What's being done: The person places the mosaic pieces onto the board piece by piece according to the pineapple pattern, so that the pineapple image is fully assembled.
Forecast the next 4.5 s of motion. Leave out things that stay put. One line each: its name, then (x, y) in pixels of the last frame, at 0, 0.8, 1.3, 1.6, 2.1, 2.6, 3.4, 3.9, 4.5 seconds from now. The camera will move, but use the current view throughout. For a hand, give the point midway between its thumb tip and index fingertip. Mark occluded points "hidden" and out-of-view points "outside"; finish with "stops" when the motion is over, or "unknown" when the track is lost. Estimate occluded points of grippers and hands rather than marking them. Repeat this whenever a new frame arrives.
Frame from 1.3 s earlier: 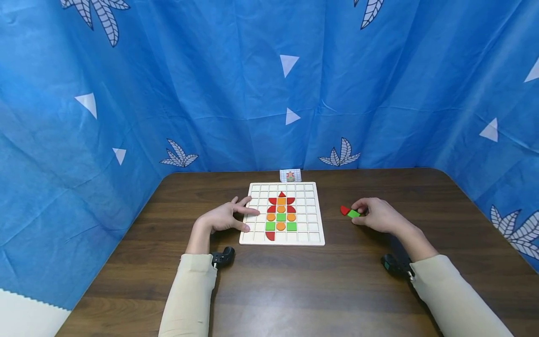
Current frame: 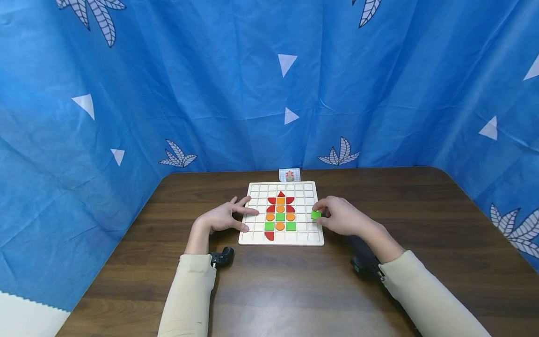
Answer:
green square tile: (316, 215) (282, 233) stops
right hand: (315, 219) (279, 237) (279, 240) (278, 240) (296, 230) (328, 215) (346, 213) (347, 216) (342, 216)

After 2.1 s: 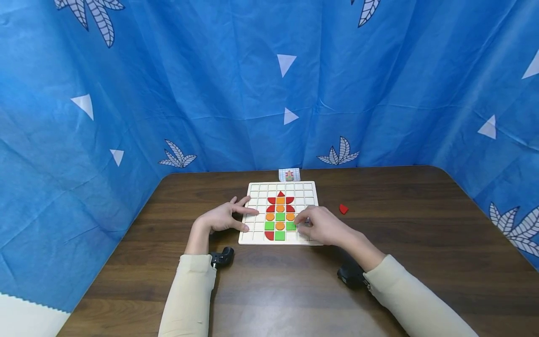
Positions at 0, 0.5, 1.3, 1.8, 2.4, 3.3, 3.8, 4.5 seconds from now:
red quarter-circle tile: (344, 209) (344, 210) (344, 211) (347, 212) (344, 213) (344, 216) (322, 219) (293, 232)
right hand: (296, 230) (328, 215) (346, 213) (347, 216) (342, 216) (343, 221) (319, 225) (289, 239)

